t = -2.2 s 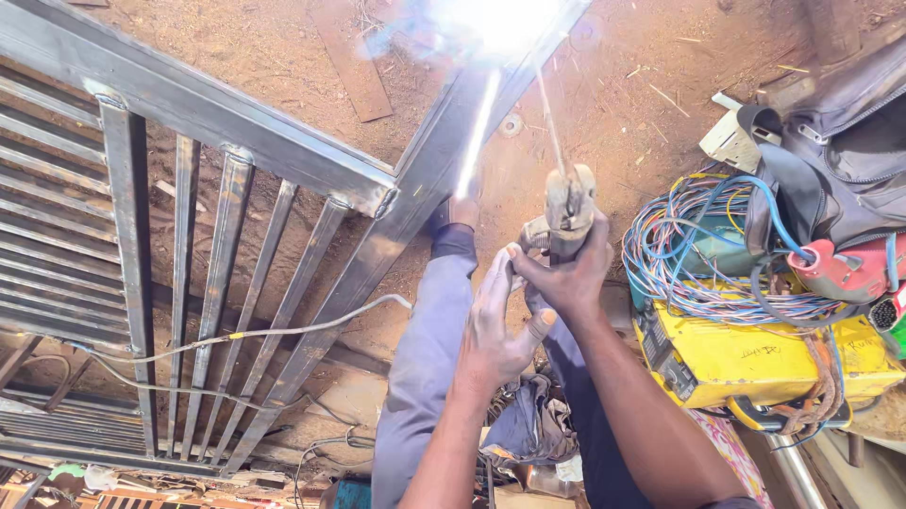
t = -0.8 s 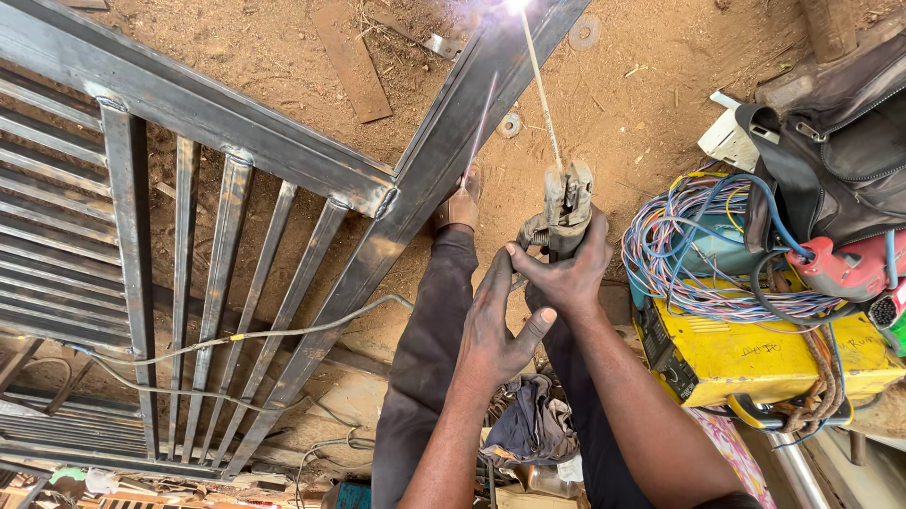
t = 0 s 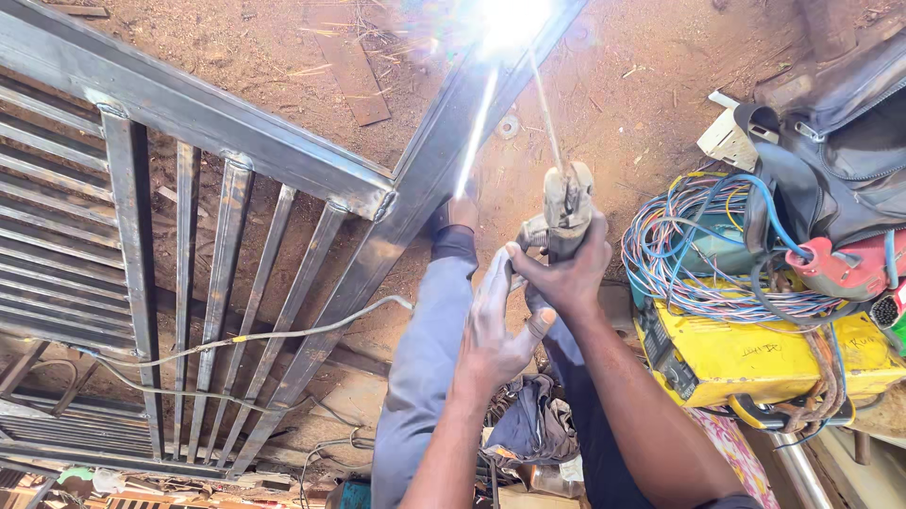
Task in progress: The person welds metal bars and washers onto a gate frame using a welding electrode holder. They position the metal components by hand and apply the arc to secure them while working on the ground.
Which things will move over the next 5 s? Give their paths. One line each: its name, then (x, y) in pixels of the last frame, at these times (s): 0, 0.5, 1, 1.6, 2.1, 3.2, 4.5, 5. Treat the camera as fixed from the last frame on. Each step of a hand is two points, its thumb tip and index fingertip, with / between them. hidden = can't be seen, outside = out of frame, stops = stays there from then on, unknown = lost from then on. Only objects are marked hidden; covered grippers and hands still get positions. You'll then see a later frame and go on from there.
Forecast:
welding electrode holder with rod: (568, 212) (564, 213) (564, 215) (564, 215) (567, 217) (567, 216) (581, 229) (625, 253)
left hand: (556, 314)/(503, 252) (554, 312)/(500, 251) (555, 312)/(497, 254) (556, 312)/(497, 254) (555, 312)/(501, 252) (556, 313)/(498, 252) (534, 294)/(509, 246) (569, 325)/(550, 277)
right hand: (510, 246)/(568, 209) (509, 247)/(566, 209) (509, 248)/(568, 208) (507, 248)/(565, 209) (510, 249)/(566, 211) (508, 247)/(565, 217) (519, 254)/(602, 223) (570, 287)/(633, 237)

